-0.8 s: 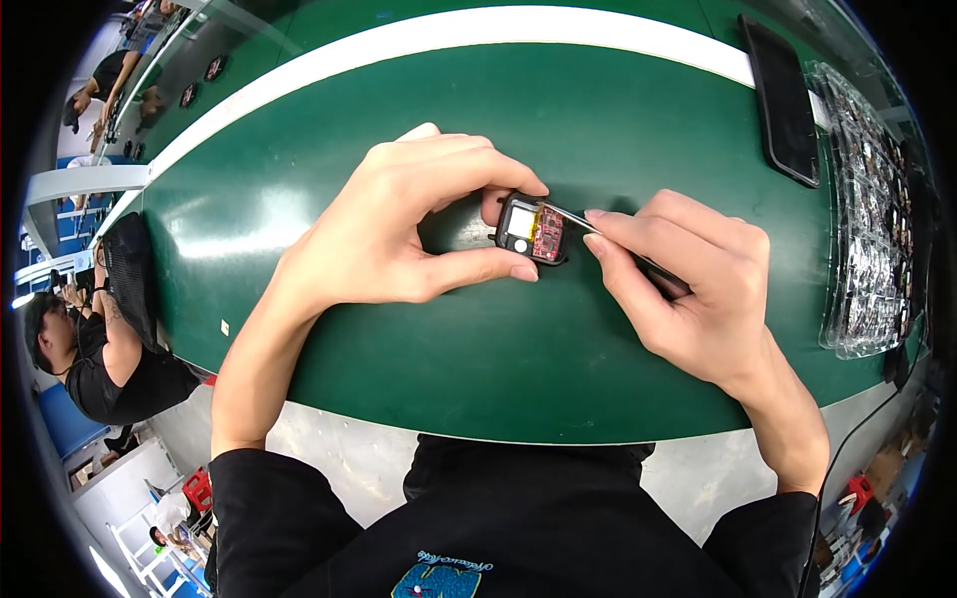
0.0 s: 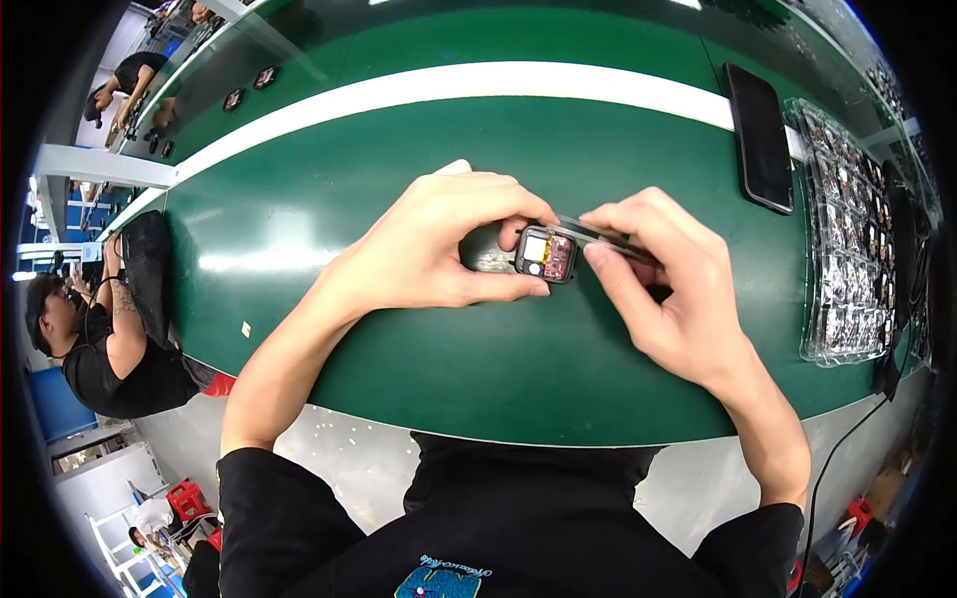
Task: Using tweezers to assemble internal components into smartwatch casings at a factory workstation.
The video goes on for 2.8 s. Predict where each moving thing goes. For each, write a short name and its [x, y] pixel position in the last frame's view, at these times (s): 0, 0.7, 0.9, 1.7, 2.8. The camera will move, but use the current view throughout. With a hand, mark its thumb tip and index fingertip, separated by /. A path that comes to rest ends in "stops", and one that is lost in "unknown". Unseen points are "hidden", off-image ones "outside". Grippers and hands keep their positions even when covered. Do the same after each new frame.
black smartwatch casing: [546, 253] [589, 265] [692, 256] hidden hidden
metal tweezers: [610, 241] [633, 271] [728, 274] [876, 164] [633, 198]
black smartwatch casing: [265, 78] [265, 78] [265, 78] hidden [544, 199]
left hand: [526, 292]/[554, 223] [514, 231]/[541, 170] [376, 86]/[369, 49] [347, 67]/[355, 38] [534, 240]/[549, 168]
right hand: [595, 259]/[597, 220] [592, 294]/[609, 245] [687, 288]/[719, 243] [860, 153]/[871, 160] [622, 207]/[612, 186]

